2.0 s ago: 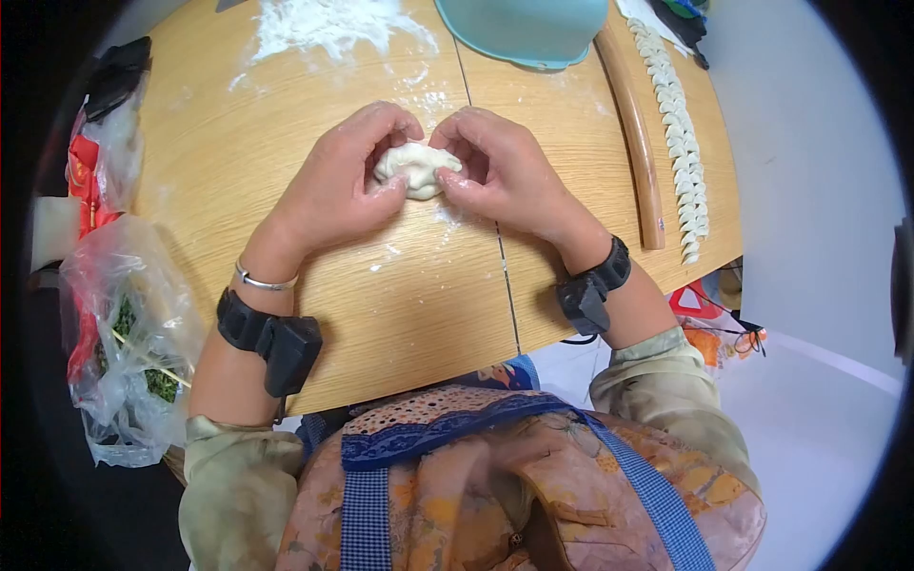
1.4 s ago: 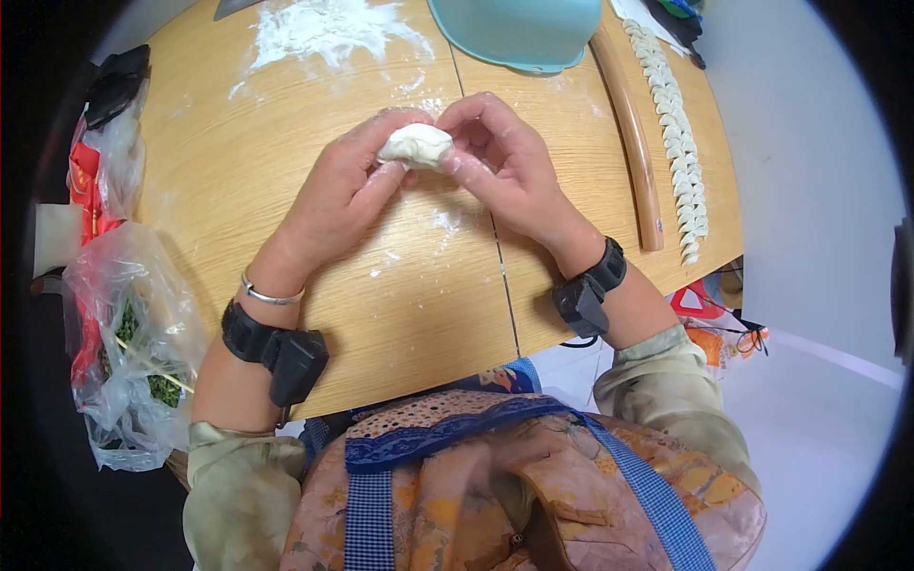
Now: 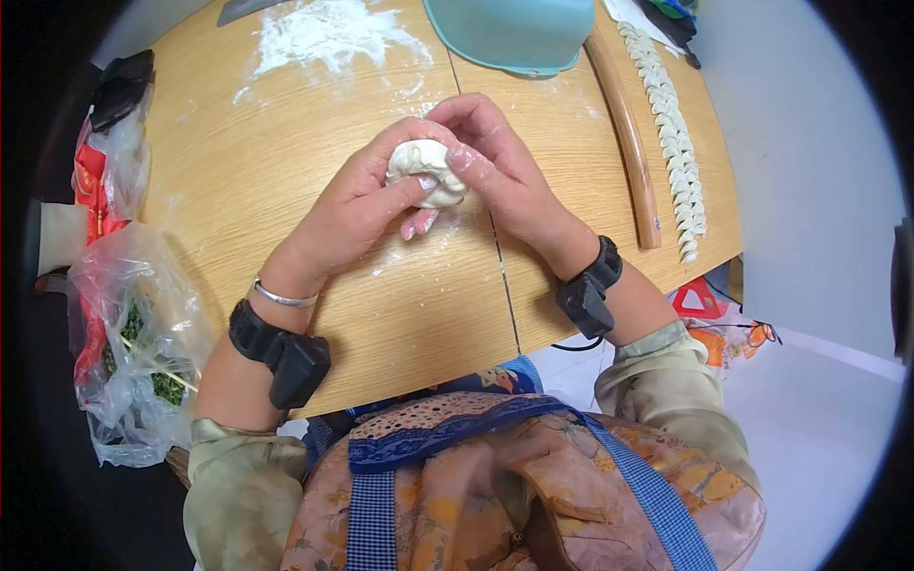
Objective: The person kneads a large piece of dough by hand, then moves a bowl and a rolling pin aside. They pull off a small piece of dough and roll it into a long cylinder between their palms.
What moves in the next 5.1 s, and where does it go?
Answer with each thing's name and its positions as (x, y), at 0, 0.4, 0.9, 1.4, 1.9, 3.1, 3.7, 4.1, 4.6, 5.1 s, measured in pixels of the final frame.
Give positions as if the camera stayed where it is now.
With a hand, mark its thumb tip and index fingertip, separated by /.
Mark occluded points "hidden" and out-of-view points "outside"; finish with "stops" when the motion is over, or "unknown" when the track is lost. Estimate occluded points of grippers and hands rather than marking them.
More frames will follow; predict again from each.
small piece of white dough: (426, 171) (424, 165) (426, 179) (422, 171) (413, 153) (416, 153) (412, 162) (404, 165) (392, 168) (391, 166)
left hand: (430, 179)/(453, 148) (446, 184)/(462, 143) (433, 188)/(464, 158) (422, 170)/(452, 146) (406, 141)/(429, 115) (420, 150)/(441, 117) (405, 153)/(434, 124) (398, 159)/(429, 128) (399, 150)/(420, 129) (357, 96)/(410, 128)
right hand: (444, 153)/(431, 119) (431, 158)/(424, 122) (429, 163)/(412, 144) (425, 189)/(415, 139) (419, 190)/(428, 119) (423, 193)/(434, 139) (430, 185)/(428, 126) (418, 208)/(420, 131) (418, 204)/(427, 125) (412, 215)/(417, 129)

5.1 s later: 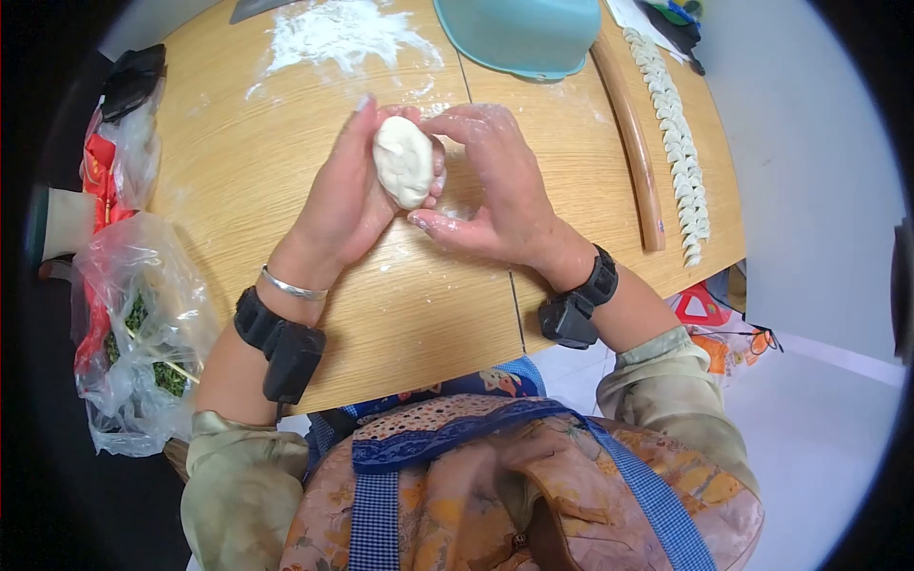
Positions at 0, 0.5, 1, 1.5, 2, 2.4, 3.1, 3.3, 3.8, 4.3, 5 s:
small piece of white dough: (403, 161) (413, 158) (422, 166) (421, 164) (406, 173) (428, 161) (393, 165) (393, 184) (368, 120) (452, 128) (354, 102)
left hand: (371, 92)/(422, 125) (401, 138)/(434, 114) (467, 188)/(457, 129) (421, 125)/(460, 134) (391, 112)/(435, 146) (371, 103)/(461, 121) (381, 103)/(400, 142) (384, 93)/(400, 139) (322, 39)/(379, 30) (418, 64)/(466, 62) (334, 52)/(377, 50)
right hand: (422, 210)/(430, 126) (424, 202)/(430, 123) (428, 215)/(439, 158) (422, 205)/(449, 132) (420, 218)/(432, 127) (429, 203)/(442, 128) (457, 158)/(457, 108) (450, 142)/(432, 100) (368, 139)/(341, 75) (484, 84)/(456, 53) (413, 134)/(424, 60)

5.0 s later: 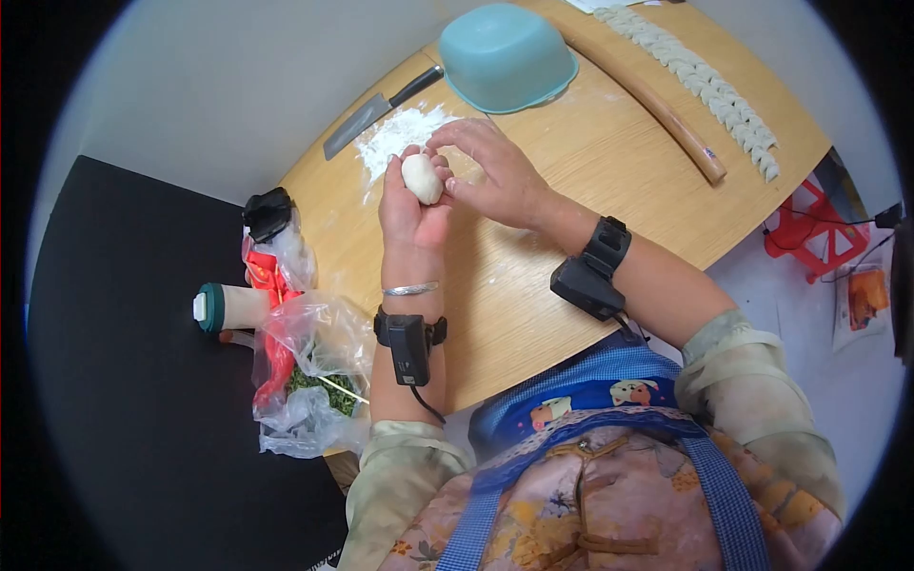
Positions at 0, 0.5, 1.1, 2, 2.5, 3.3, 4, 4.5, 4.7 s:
small piece of white dough: (421, 178) (441, 173) (449, 194) (421, 190) (458, 168) (403, 188) (470, 152) (399, 198) (503, 143)
left hand: (393, 156)/(416, 143) (402, 145)/(445, 135) (413, 149)/(450, 142) (345, 147)/(361, 118) (423, 143)/(429, 118) (347, 159)/(374, 142) (445, 157)/(459, 123) (330, 172)/(381, 149) (515, 168)/(468, 136)
right hand: (451, 179)/(432, 137) (447, 183)/(429, 151) (444, 174)/(434, 155) (424, 188)/(406, 158) (445, 143)/(420, 126) (400, 218)/(394, 173) (466, 104)/(438, 107) (412, 204)/(398, 186) (485, 84)/(454, 92)

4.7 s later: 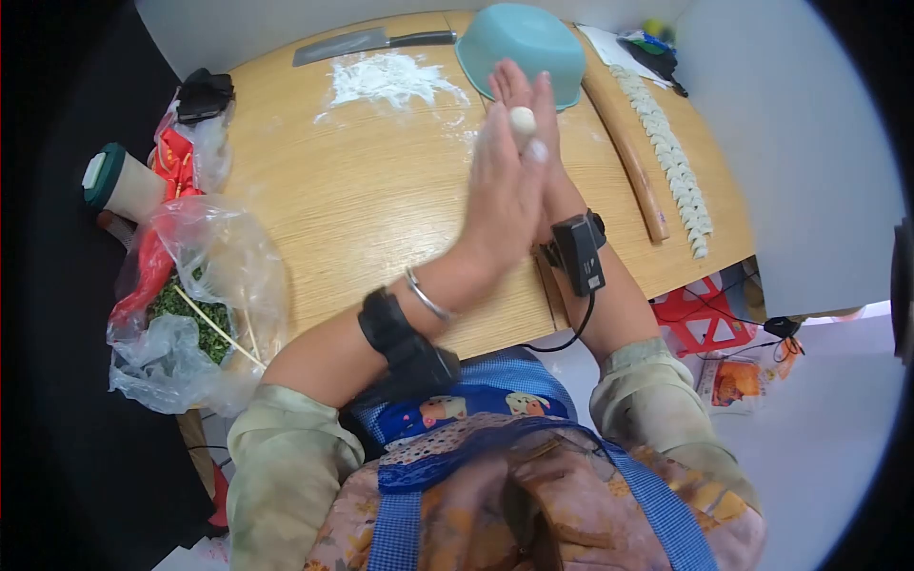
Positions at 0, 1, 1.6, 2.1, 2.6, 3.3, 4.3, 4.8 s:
small piece of white dough: (521, 124) (440, 136) (428, 140) (442, 104) (543, 135) (571, 149) (454, 117) (479, 91)
left hand: (539, 150)/(497, 101) (470, 92)/(465, 128) (431, 51)/(421, 90) (443, 59)/(477, 76) (551, 138)/(541, 98) (570, 167)/(557, 102) (437, 65)/(425, 50) (436, 77)/(447, 94)
right hand: (538, 68)/(490, 59) (414, 156)/(419, 138) (407, 159)/(418, 165) (427, 127)/(432, 159) (568, 82)/(525, 64) (578, 73)/(536, 53) (476, 92)/(435, 96) (520, 81)/(501, 83)

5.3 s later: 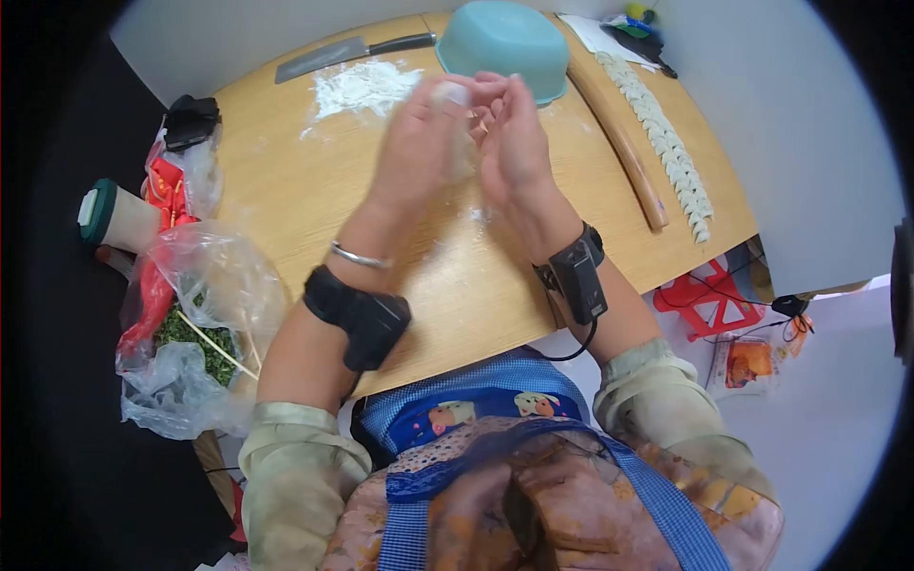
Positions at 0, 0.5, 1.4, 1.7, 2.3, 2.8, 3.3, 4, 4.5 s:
small piece of white dough: (458, 131) (399, 145) (550, 138) (410, 120) (455, 117) (446, 102) (399, 150) (389, 155) (382, 147)
left hand: (451, 87)/(479, 92) (375, 69)/(396, 69) (551, 169)/(527, 109) (370, 63)/(369, 56) (444, 102)/(441, 89) (462, 104)/(465, 103) (389, 67)/(390, 100) (353, 41)/(335, 96) (356, 43)/(338, 93)
right hand: (498, 77)/(462, 79) (418, 142)/(395, 94) (552, 70)/(509, 55) (433, 138)/(411, 102) (473, 105)/(437, 78) (431, 132)/(442, 98) (395, 176)/(399, 156) (384, 183)/(407, 158) (388, 157)/(385, 185)

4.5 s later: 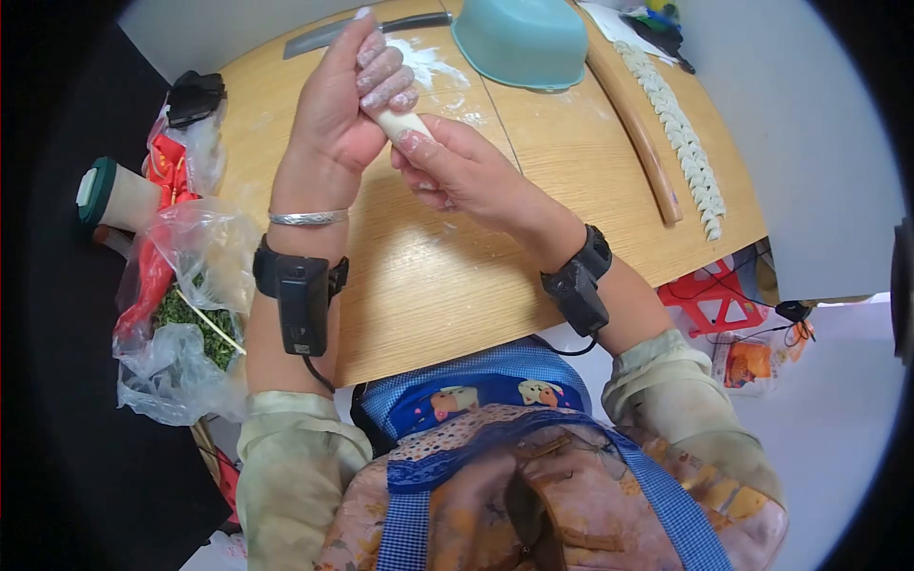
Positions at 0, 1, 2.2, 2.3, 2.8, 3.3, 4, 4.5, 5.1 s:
small piece of white dough: (397, 123) (407, 106) (381, 128) (382, 125) (490, 95) (533, 117) (552, 110) (391, 117) (470, 86)
left hand: (373, 14)/(353, 65) (406, 14)/(411, 51) (323, 10)/(315, 66) (320, 11)/(308, 69) (425, 56)/(432, 70) (550, 128)/(546, 80) (549, 114)/(530, 60) (349, 30)/(368, 30) (444, 48)/(409, 30)
right hand: (404, 134)/(399, 164) (408, 135)/(415, 138) (389, 165)/(404, 164) (394, 157)/(407, 157) (498, 69)/(501, 63) (581, 63)/(522, 41) (589, 50)/(532, 19) (430, 158)/(405, 88) (471, 82)/(434, 75)

